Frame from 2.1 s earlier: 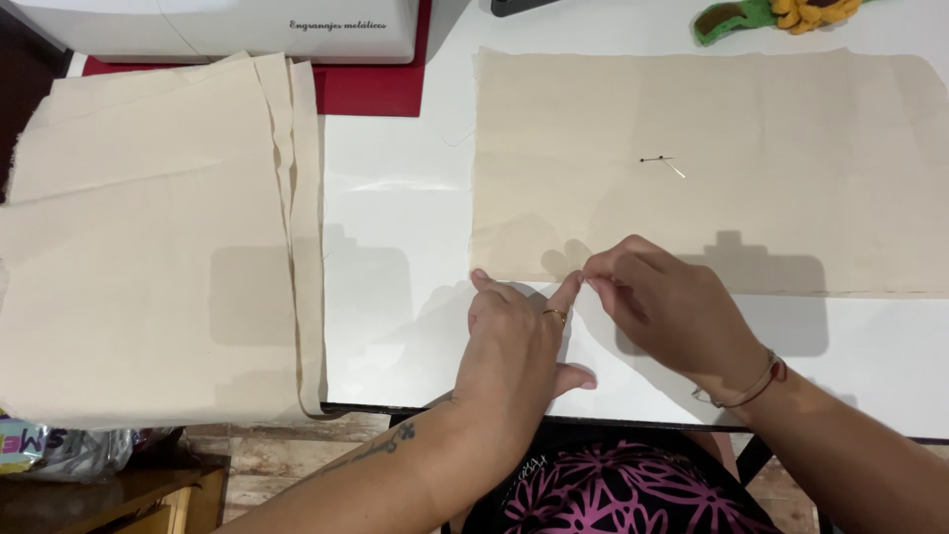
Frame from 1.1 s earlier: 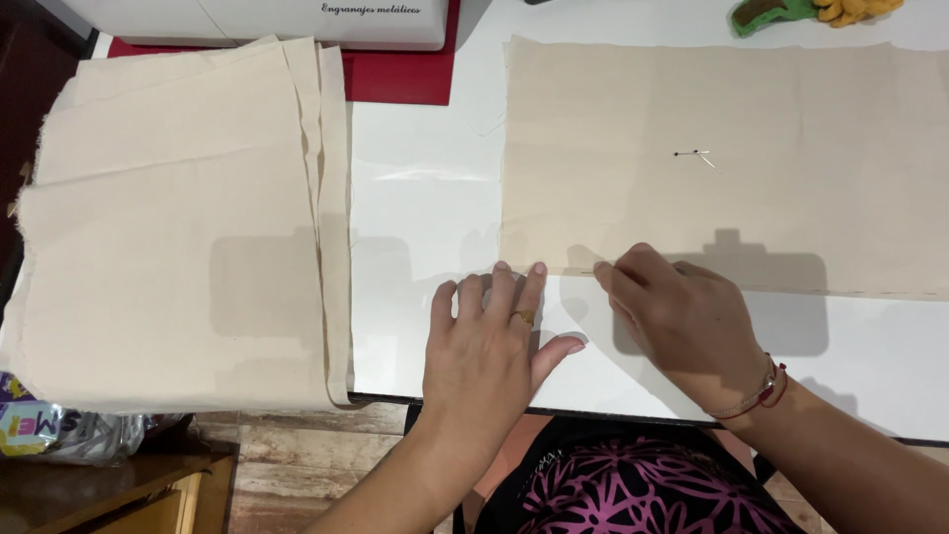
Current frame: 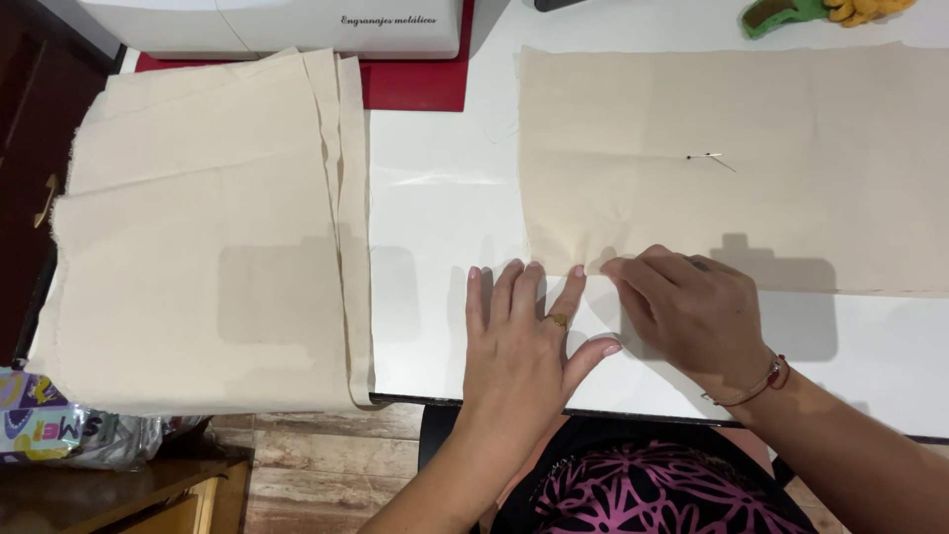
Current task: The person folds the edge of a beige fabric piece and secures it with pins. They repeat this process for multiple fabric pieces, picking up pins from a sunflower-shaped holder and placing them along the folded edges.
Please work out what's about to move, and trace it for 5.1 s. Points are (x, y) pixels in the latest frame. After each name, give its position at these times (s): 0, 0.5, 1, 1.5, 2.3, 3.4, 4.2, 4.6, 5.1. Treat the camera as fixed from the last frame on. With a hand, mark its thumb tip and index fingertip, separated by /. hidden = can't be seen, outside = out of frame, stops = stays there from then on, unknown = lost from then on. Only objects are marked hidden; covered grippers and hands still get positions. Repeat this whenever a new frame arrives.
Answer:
left hand: (619, 340)/(578, 267) (610, 338)/(577, 272) (611, 341)/(578, 270) (569, 338)/(533, 279) (668, 368)/(635, 284) (730, 385)/(696, 280) (760, 379)/(728, 284) (790, 381)/(760, 283) (817, 392)/(762, 284)
right hand: (624, 264)/(623, 278) (618, 265)/(609, 270) (595, 277)/(597, 271) (610, 306)/(595, 283) (670, 290)/(675, 291) (698, 295)/(715, 291) (758, 299)/(759, 296) (763, 296)/(774, 299) (793, 297)/(801, 292)

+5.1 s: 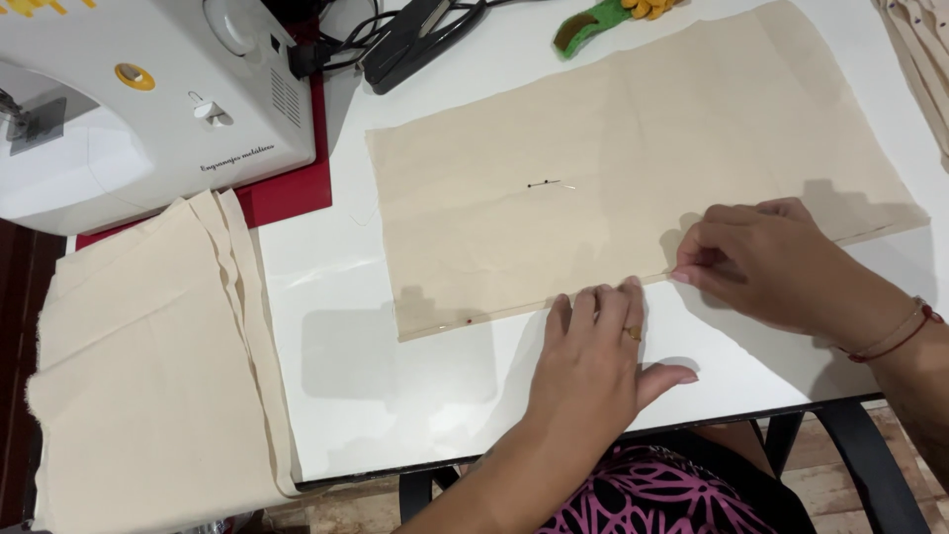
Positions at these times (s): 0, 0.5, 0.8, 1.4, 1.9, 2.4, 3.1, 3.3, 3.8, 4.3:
beige fabric piece: (602, 178) (601, 180) (599, 179) (559, 189) stops
dark-headed sewing pin: (540, 184) (540, 184) (540, 184) (540, 184) hidden hidden (545, 227) (583, 214) (637, 283) (626, 284)
left hand: (699, 373)/(624, 281) (720, 381)/(644, 274) (737, 380)/(673, 266) (677, 374)/(623, 279) (669, 364)/(621, 277) (665, 355)/(623, 273) (664, 352)/(620, 277) (666, 354)/(620, 275) (673, 353)/(628, 275) (623, 361)/(602, 293)
right hand: (681, 277)/(692, 270) (705, 272)/(713, 267) (701, 274)/(718, 269) (614, 242)/(607, 225) (491, 194)/(503, 200) (476, 234)/(472, 236) (563, 205)/(565, 218) (599, 214)/(593, 214) (666, 278)/(653, 271) (655, 283)/(654, 285)

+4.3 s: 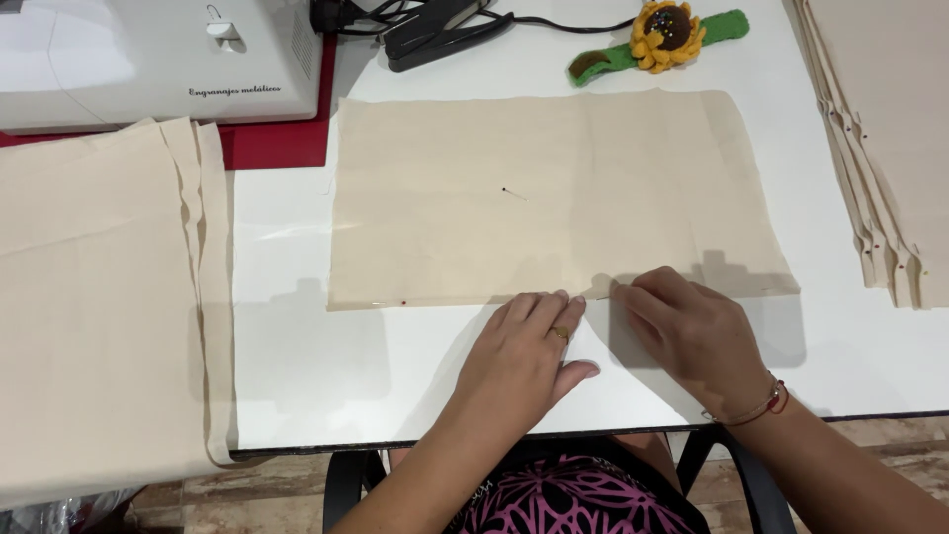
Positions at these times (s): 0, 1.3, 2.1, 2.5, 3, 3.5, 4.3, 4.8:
beige fabric piece: (556, 197) (556, 197) (564, 199) (569, 201) (570, 204) (557, 196) (522, 199) (522, 202)
dark-headed sewing pin: (602, 298) (601, 299) (594, 290) (599, 289) (593, 289) (571, 303) stops
left hand: (589, 368)/(579, 303) (596, 372)/(578, 298) (622, 384)/(577, 356) (624, 388)/(578, 361) (623, 388)/(579, 362) (597, 369)/(573, 320) (575, 363)/(540, 313) (630, 383)/(593, 307)
right hand: (626, 302)/(625, 303) (629, 302)/(629, 308) (623, 281)/(611, 288) (626, 280)/(614, 289) (614, 283)/(603, 289) (618, 310)/(608, 293) (623, 319)/(619, 299) (623, 308)/(626, 303)

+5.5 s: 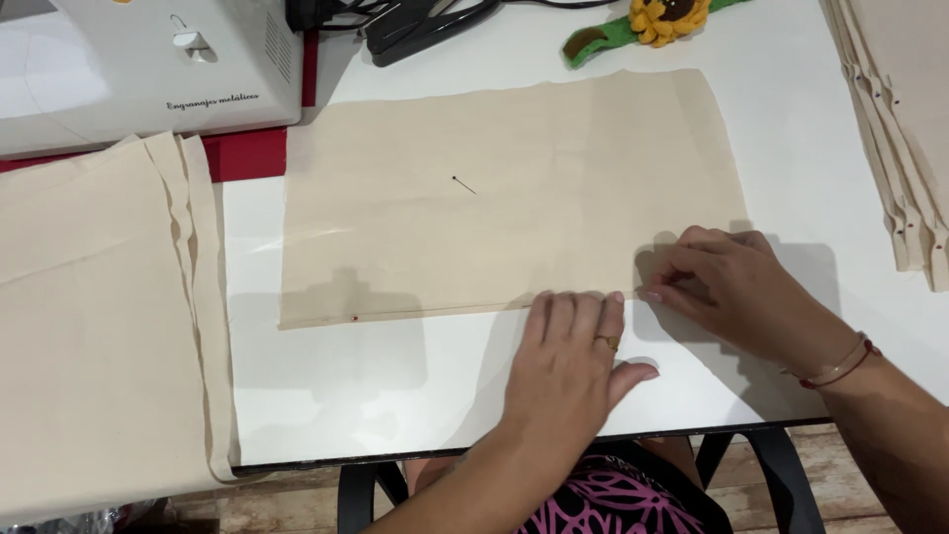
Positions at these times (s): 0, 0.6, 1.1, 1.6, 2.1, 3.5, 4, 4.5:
dark-headed sewing pin: (464, 185) (464, 185) (464, 185) (464, 185) (464, 185) (464, 185) (452, 195) (552, 192)
left hand: (655, 374)/(612, 292) (684, 377)/(641, 292) (702, 374)/(670, 285) (724, 377)/(691, 284) (739, 379)/(697, 299) (776, 374)/(730, 301) (781, 316)/(801, 286) (781, 368)/(743, 313)
right hand: (654, 294)/(665, 291) (686, 293)/(688, 288) (697, 299)/(714, 293) (720, 292)/(739, 292) (747, 288)/(746, 286) (618, 222)/(603, 213) (452, 193)/(464, 189) (546, 186)/(534, 185)

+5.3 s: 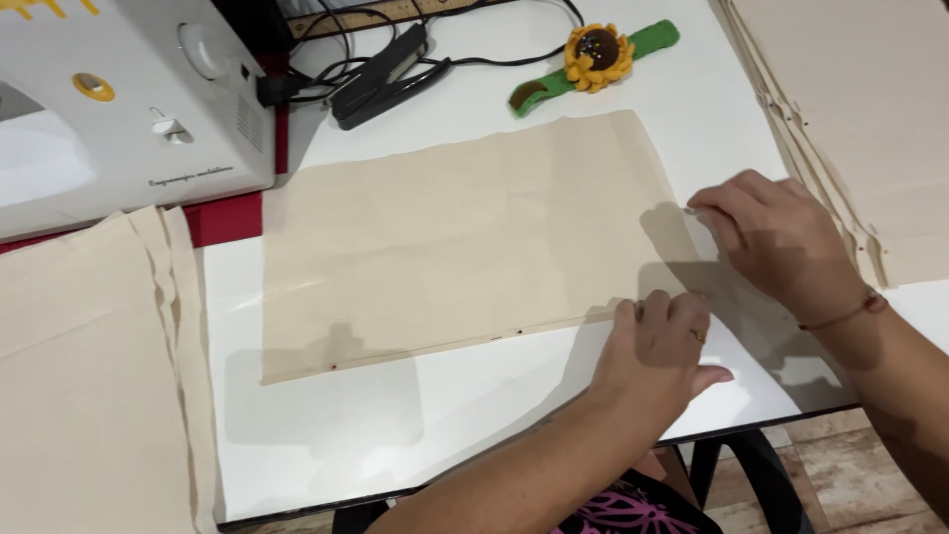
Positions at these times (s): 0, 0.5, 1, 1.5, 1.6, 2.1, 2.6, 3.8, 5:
dark-headed sewing pin: (690, 211) (711, 297) (692, 300) (688, 299) (688, 299) (692, 296) (694, 296) (693, 294) (731, 303)
left hand: (728, 374)/(690, 323) (732, 374)/(692, 309) (702, 410)/(687, 324) (703, 410)/(686, 326) (703, 408)/(687, 326) (698, 402)/(687, 329) (701, 400)/(687, 329) (713, 403)/(664, 376) (699, 369)/(670, 336)
right hand: (700, 210)/(699, 211) (736, 301)/(721, 292) (718, 305)/(705, 293) (732, 308)/(695, 294) (729, 313)/(693, 296) (744, 302)/(692, 293) (728, 300)/(691, 291) (686, 300)/(683, 289) (737, 312)/(719, 285)

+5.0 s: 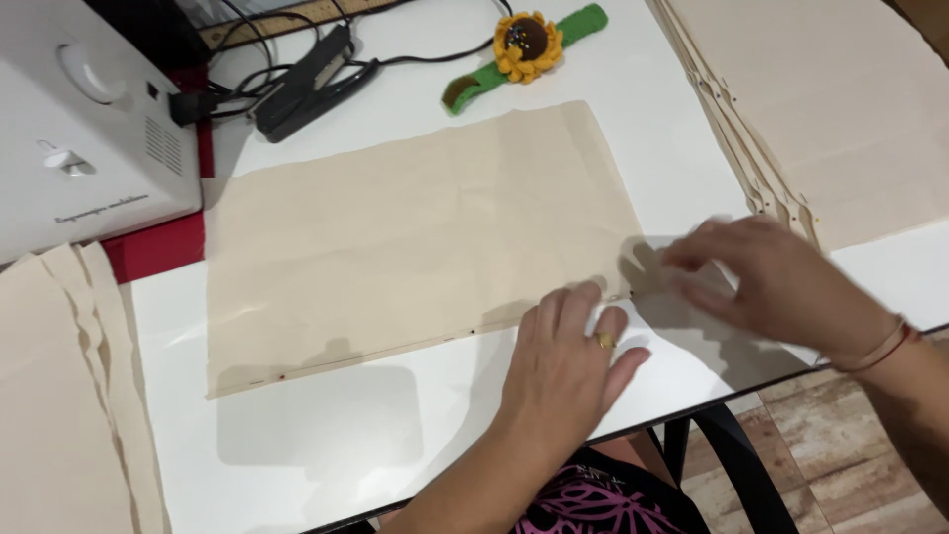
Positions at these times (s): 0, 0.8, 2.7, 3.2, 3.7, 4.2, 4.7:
beige fabric piece: (420, 237) (430, 240) hidden hidden hidden (727, 102) (727, 102)
beige fabric piece: (40, 423) (40, 423) (40, 423) outside outside (408, 322) (474, 263)
left hand: (640, 355)/(611, 325) (700, 444)/(633, 434) (137, 411)/(52, 394) (67, 322)/(68, 329) (215, 287)/(178, 234) (530, 388)/(547, 317) (328, 447)/(330, 382)
right hand: (675, 294)/(656, 268) (502, 156)/(479, 147) unknown

